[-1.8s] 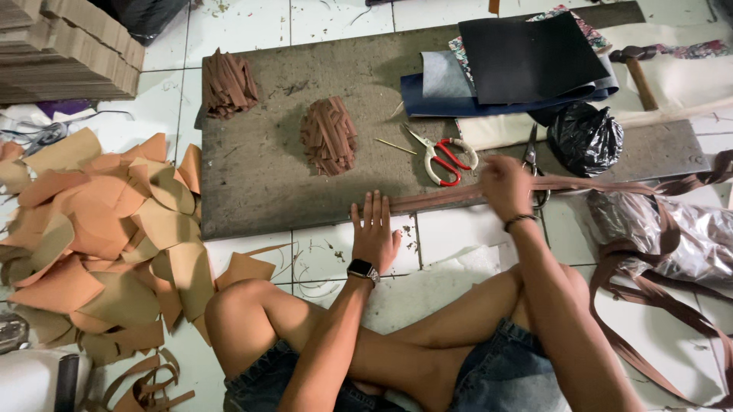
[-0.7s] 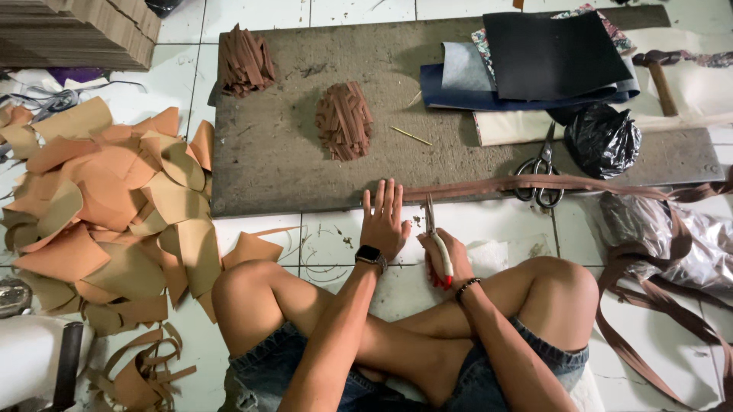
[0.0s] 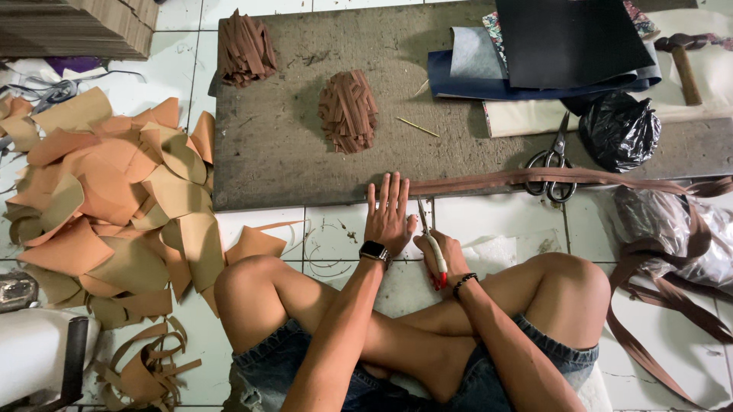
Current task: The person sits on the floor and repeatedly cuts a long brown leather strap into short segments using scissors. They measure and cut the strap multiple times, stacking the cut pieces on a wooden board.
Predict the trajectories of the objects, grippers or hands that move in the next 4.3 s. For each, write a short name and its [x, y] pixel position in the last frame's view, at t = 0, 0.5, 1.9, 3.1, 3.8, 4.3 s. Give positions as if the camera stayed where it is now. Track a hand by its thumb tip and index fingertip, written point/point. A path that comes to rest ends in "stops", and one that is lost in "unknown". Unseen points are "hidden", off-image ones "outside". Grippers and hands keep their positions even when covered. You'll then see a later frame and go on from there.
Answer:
red and white handled scissors: [432, 245] [433, 242] [431, 239] [425, 237] [424, 213] [425, 213]
long brown strap: [559, 175] [559, 175] [559, 175] [551, 169] [537, 158] [538, 154]
left hand: [412, 217]/[407, 179] [412, 217]/[407, 179] [412, 218]/[407, 179] [407, 173]/[403, 179] [410, 165]/[405, 173] [412, 164]/[408, 174]
right hand: [418, 239]/[423, 249] [419, 237]/[425, 247] [418, 232]/[427, 242] [414, 233]/[416, 236] [412, 210]/[413, 211] [413, 209]/[415, 212]

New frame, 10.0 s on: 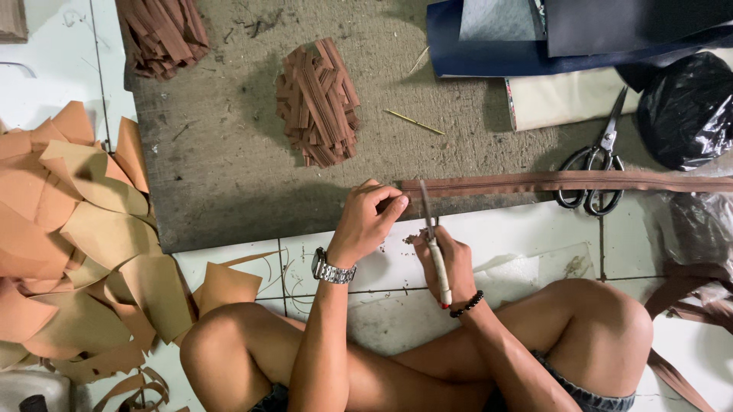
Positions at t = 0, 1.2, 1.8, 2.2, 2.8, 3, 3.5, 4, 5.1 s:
red and white handled scissors: [434, 245] [438, 249] [456, 237] [454, 236] [433, 243] stops
short brown strap segment: hidden [409, 211] [415, 214] [419, 224] [401, 198] stops
left hand: [405, 200]/[404, 208] [408, 193]/[402, 164] [394, 195]/[389, 171] [425, 224]/[426, 225] [402, 201]/[403, 200] [399, 203]/[401, 203] [399, 203]/[400, 204] [398, 202]/[399, 203] [397, 204]/[399, 209]
right hand: [420, 240]/[422, 240] [419, 243]/[414, 258] [440, 226]/[433, 239] [437, 228]/[434, 233] [418, 245]/[418, 241] [417, 244]/[417, 239] [418, 244]/[417, 240] [418, 243]/[418, 240] [422, 243]/[423, 239]

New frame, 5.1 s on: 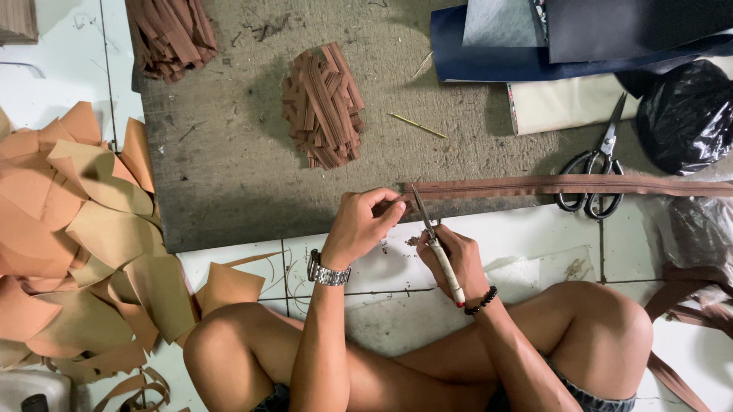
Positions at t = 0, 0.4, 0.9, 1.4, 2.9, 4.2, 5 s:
red and white handled scissors: [435, 244] [434, 247] [450, 237] [475, 145] [482, 142] stops
short brown strap segment: [403, 201] [402, 202] [387, 200] [403, 205] [425, 285] [414, 300] [420, 313]
tan leather piece: hidden hidden hidden hidden hidden [91, 292] [414, 319]
left hand: [400, 205]/[401, 210] [404, 205]/[403, 213] [384, 191]/[390, 189] [398, 199]/[392, 178] [421, 318]/[426, 308] [116, 295]/[126, 297] [385, 306]/[389, 287]
right hand: [424, 244]/[425, 241] [419, 244]/[418, 241] [444, 231]/[452, 216] [485, 161]/[489, 130] [433, 267]/[433, 263] [422, 293]/[424, 288] [451, 305]/[455, 307]

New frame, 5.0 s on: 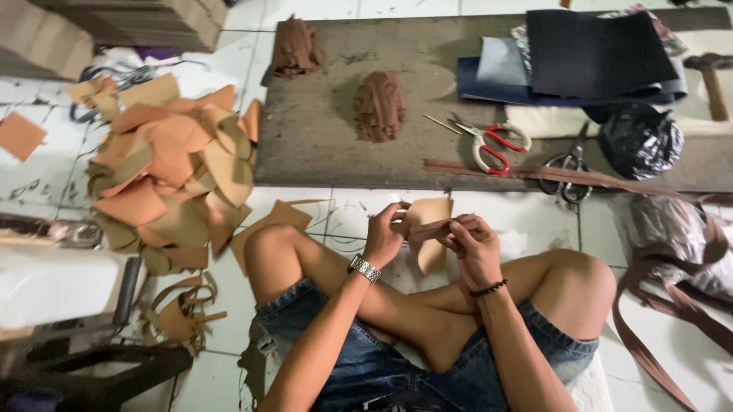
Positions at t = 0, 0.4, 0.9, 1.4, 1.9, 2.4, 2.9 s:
short brown strap segment: [433, 229] [428, 207] stops
left hand: [409, 219]/[413, 206] [408, 222]/[416, 207] [413, 207]/[415, 202] stops
right hand: [456, 224]/[459, 225] [448, 206]/[453, 210] [443, 206]/[446, 207] [447, 199]/[458, 191] [446, 202]/[449, 200] stops

